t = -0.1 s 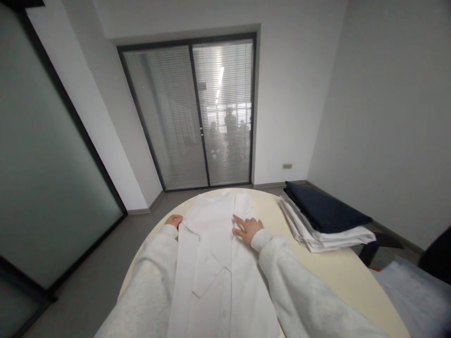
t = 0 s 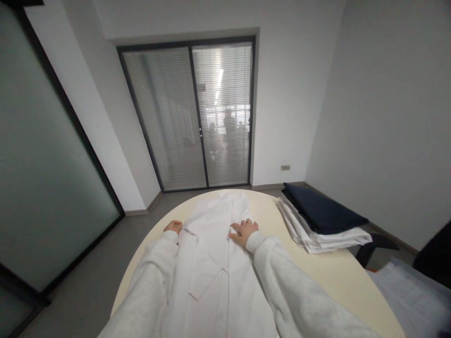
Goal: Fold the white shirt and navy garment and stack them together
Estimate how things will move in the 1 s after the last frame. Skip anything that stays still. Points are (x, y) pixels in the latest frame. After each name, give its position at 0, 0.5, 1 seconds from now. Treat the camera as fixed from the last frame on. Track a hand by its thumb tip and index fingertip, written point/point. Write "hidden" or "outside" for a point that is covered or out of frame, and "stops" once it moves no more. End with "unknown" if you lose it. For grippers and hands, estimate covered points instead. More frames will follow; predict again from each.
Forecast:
right hand: (230, 233)/(234, 225) (265, 214)/(265, 213) (250, 220)/(251, 213)

